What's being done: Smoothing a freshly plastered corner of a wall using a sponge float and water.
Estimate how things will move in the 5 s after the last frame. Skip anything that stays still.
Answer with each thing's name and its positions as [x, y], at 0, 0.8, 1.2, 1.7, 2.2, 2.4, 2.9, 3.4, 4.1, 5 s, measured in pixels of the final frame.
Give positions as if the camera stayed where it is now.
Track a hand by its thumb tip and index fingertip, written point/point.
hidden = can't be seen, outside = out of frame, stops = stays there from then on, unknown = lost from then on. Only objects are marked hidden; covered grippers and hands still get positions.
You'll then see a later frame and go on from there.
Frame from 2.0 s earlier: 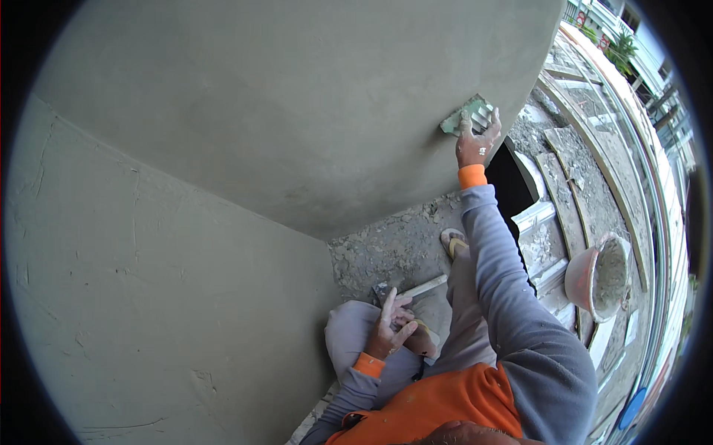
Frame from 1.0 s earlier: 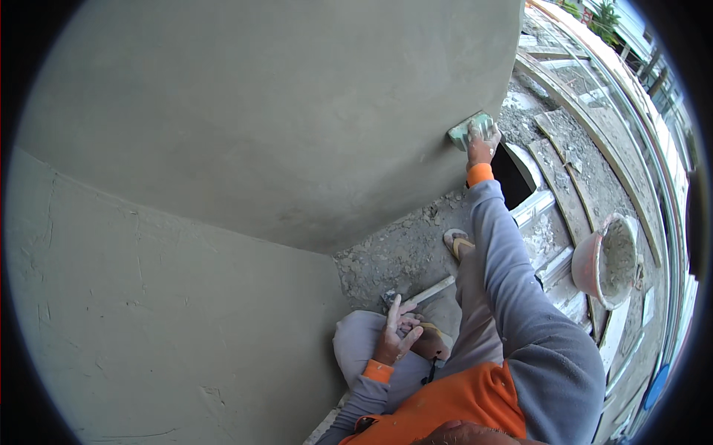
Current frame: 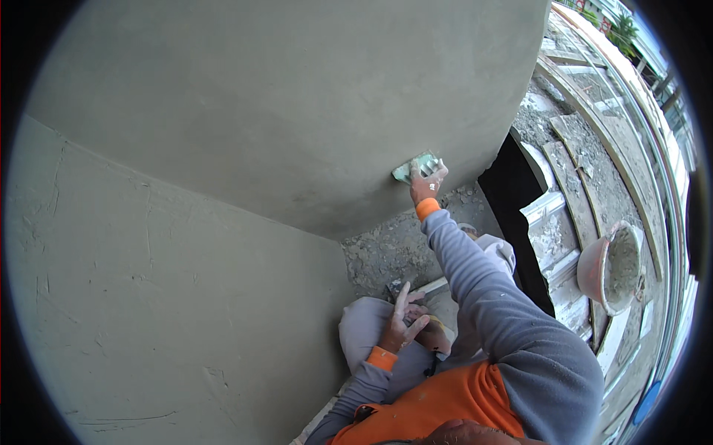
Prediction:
green sponge float: [417, 168] [402, 144] [421, 124] [446, 136] [456, 124] [396, 153] [423, 137] [445, 54] [573, 160] hidden
right hand: [420, 157]/[445, 154] [390, 149]/[425, 136] [407, 131]/[441, 121] [436, 135]/[465, 131] [447, 123]/[477, 120] [389, 164]/[413, 140] [407, 143]/[439, 125] [427, 63]/[468, 35] [574, 160]/[590, 143] [608, 255]/[607, 249]

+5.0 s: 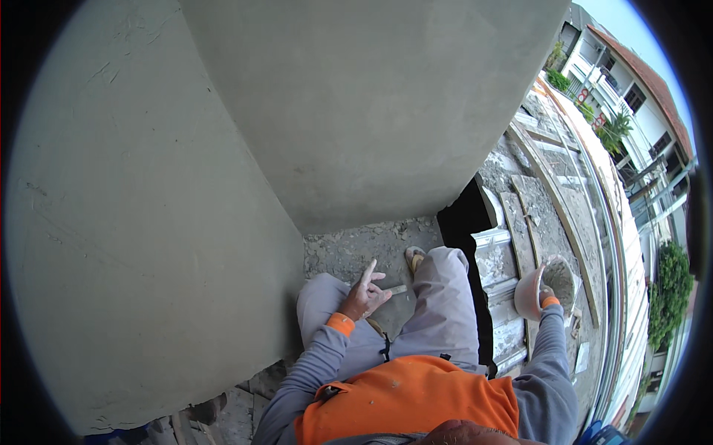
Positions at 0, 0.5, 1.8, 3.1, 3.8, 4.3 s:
green sponge float: hidden hidden [308, 189] [317, 161] [413, 205] [537, 289]
left hand: [383, 296]/[365, 262] [384, 296]/[366, 263] [388, 298]/[373, 270] [390, 303]/[378, 274] [387, 306]/[377, 275] [383, 306]/[369, 273]
right hand: [531, 289]/[531, 285] [528, 288]/[529, 285] [316, 194]/[296, 184] [327, 172]/[308, 162] [426, 218]/[419, 195] [530, 296]/[544, 284]

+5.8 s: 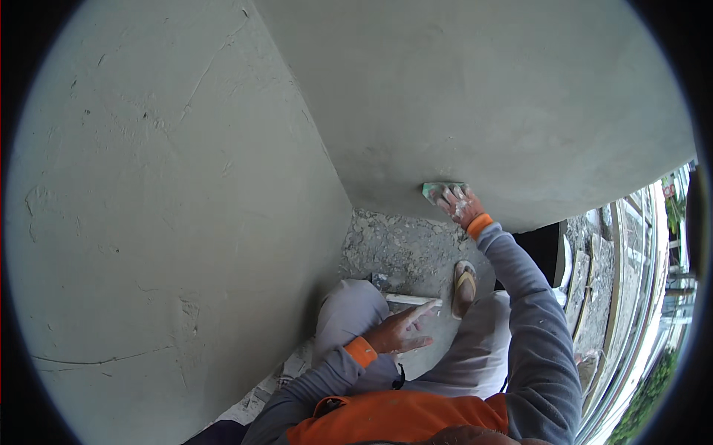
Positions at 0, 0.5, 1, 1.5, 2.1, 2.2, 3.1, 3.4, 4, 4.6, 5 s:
green sponge float: [442, 192] [416, 164] [420, 181] [465, 111] [453, 29] [404, 145] [433, 14] outside outside [468, 182] [554, 53]
right hand: [448, 203]/[432, 190] [427, 179]/[408, 164] [429, 194]/[412, 180] [471, 137]/[479, 104] [465, 85]/[474, 18] [419, 171]/[407, 133] [452, 49]/[445, 4] [482, 30]/outside unknown

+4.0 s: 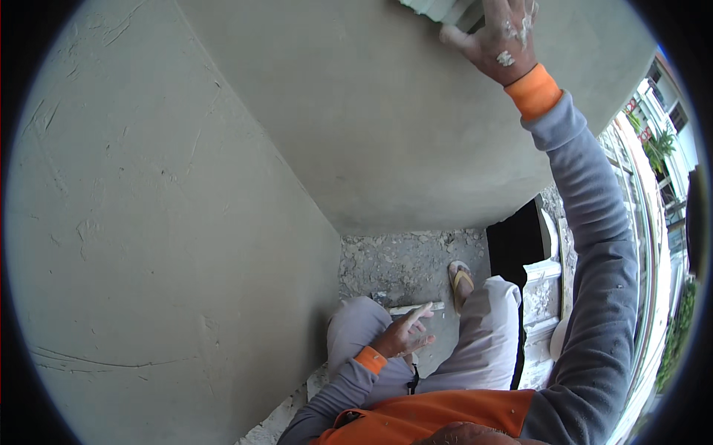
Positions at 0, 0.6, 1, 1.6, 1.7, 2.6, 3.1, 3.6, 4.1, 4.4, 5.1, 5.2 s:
green sponge float: [443, 10] [438, 187] [470, 55] [497, 215] [552, 224] [577, 330] [599, 330] [491, 153] [437, 149] [502, 146] [429, 189] [441, 178]
right hand: [459, 18]/outside [448, 195]/[436, 185] [469, 76]/[488, 38] [506, 233]/[509, 210] [547, 247]/[568, 222] [568, 337]/[576, 329] [592, 336]/[604, 326] [481, 175]/[507, 145] [444, 173]/[456, 146] [487, 165]/[524, 144] [438, 195]/[431, 175] [444, 185]/[436, 167]

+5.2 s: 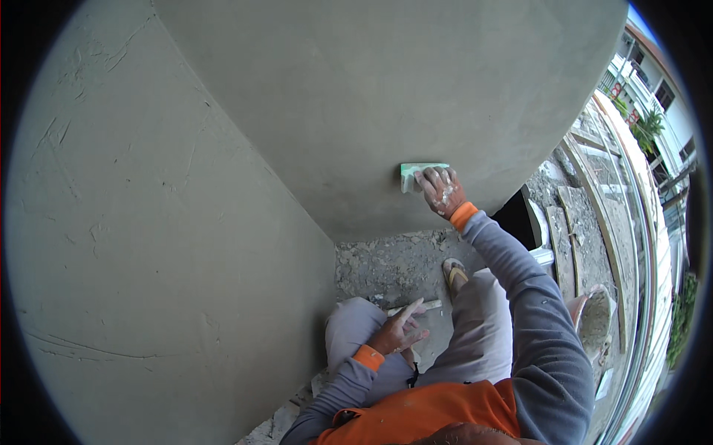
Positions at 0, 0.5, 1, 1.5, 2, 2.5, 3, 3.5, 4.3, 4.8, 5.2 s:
green sponge float: [421, 176] [413, 144] [459, 17] [463, 139] [471, 159] [557, 46] [490, 185] [471, 169] [452, 169] [478, 198] [479, 187]
right hand: [425, 182]/[415, 165] [427, 156]/[415, 138] [469, 47]/[476, 6] [474, 148]/[464, 131] [481, 170]/[480, 153] [538, 39]/[564, 16] [478, 195]/[497, 172] [466, 171]/[494, 159] [443, 178]/[473, 163] [473, 185]/[484, 189] [475, 178]/[490, 185]

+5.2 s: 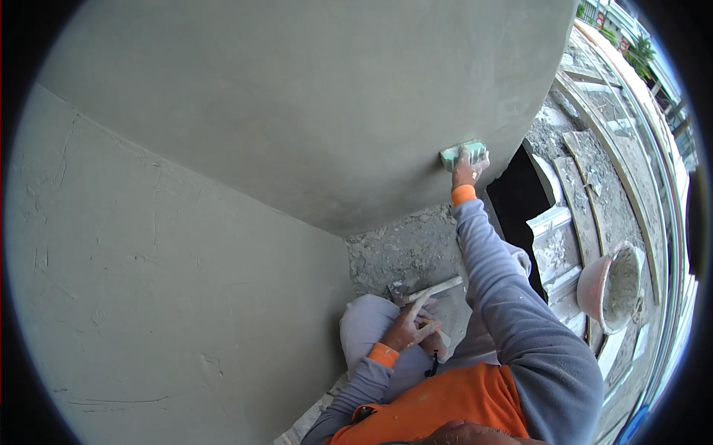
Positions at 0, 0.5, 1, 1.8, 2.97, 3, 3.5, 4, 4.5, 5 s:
green sponge float: [462, 155] [423, 166] [370, 155] [504, 111] [610, 270] [607, 269] [590, 264] [593, 274] [605, 259] [615, 243]
left hand: [431, 325]/[420, 291] [430, 326]/[419, 292] [429, 327]/[417, 293] [431, 323]/[420, 290] [416, 304]/[408, 273] [414, 303]/[405, 273] [418, 309]/[406, 277] [427, 316]/[415, 284] [438, 319]/[425, 284] [442, 315]/[429, 281]
right hand: [455, 146]/[475, 148] [419, 163]/[446, 157] [382, 166]/[365, 149] [490, 111]/[520, 100] [606, 280]/[612, 268] [602, 281]/[608, 269] [590, 274]/[595, 263] [591, 272]/[597, 262] [593, 263]/[595, 257] [609, 253]/[623, 242]

